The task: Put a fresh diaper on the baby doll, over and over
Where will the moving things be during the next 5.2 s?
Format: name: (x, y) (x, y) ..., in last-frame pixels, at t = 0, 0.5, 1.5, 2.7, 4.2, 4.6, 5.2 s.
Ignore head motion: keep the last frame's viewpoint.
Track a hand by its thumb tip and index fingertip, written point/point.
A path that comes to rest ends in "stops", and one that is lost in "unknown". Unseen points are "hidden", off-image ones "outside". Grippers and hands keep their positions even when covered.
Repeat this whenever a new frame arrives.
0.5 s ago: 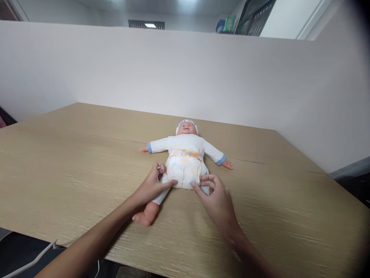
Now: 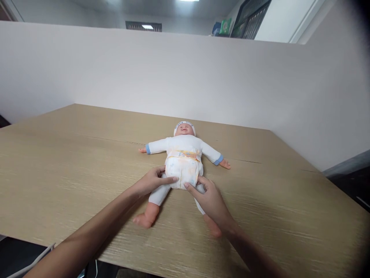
baby doll in white outfit: (184, 154) (184, 153) (184, 153) (185, 155) outside outside outside
white diaper with orange print: (183, 170) (184, 171) (183, 171) (185, 170) outside outside outside
left hand: (180, 178)/(180, 174) (176, 174)/(178, 171) (173, 171)/(176, 170) (162, 148)/(157, 140) unknown
right hand: (186, 182)/(186, 179) (188, 179)/(187, 176) (191, 180)/(195, 184) (209, 157)/(211, 149) outside outside outside

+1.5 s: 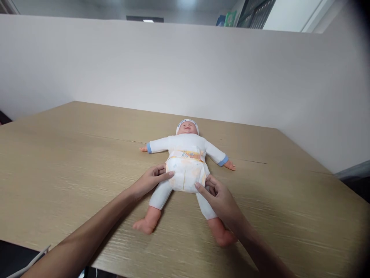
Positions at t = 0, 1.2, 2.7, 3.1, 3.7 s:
baby doll in white outfit: (187, 153) (188, 155) outside outside outside
white diaper with orange print: (186, 172) (188, 170) outside outside outside
left hand: (176, 173)/(178, 171) (164, 147)/(159, 139) unknown
right hand: (195, 183)/(199, 187) (214, 157)/(216, 149) outside outside outside

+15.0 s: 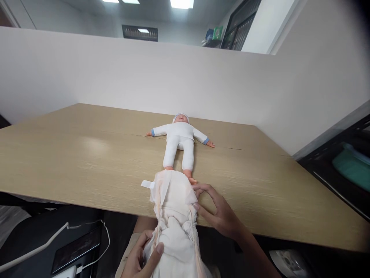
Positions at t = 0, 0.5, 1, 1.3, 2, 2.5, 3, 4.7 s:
baby doll in white outfit: (180, 135) (180, 135) (180, 135) (180, 135) (180, 135) (180, 135) (181, 135) (178, 124)
white diaper with orange print: (176, 220) (176, 221) (177, 221) (177, 221) (175, 223) (172, 212) (173, 214) (177, 165)
left hand: (161, 241)/(162, 240) (160, 243)/(161, 243) (160, 243)/(161, 244) (160, 243)/(160, 244) (163, 246)/(161, 245) (154, 178)/(167, 170) (178, 172)/(190, 170) (190, 139)/(197, 133)
right hand: (196, 203)/(194, 190) (196, 205)/(194, 193) (211, 186)/(214, 197) (210, 185)/(212, 187) (161, 206)/(163, 183) (160, 210)/(162, 187) (161, 212)/(162, 187) (187, 152)/(188, 146)

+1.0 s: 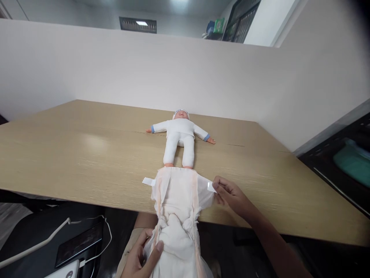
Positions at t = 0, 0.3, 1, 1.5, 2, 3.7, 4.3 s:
baby doll in white outfit: (181, 132) (181, 132) (181, 132) (181, 132) (181, 132) (179, 121) (181, 132)
white diaper with orange print: (177, 217) (178, 217) (176, 218) (173, 208) (174, 210) (178, 161) (178, 158)
left hand: (161, 239)/(162, 239) (161, 238)/(161, 239) (165, 242)/(163, 240) (155, 175)/(167, 167) (179, 169)/(191, 167) (190, 135)/(198, 129) (176, 152)/(183, 145)
right hand: (212, 182)/(215, 193) (210, 181)/(212, 184) (161, 202)/(164, 180) (161, 206)/(162, 183) (162, 208)/(163, 184) (188, 149)/(188, 143) (199, 154)/(190, 145)

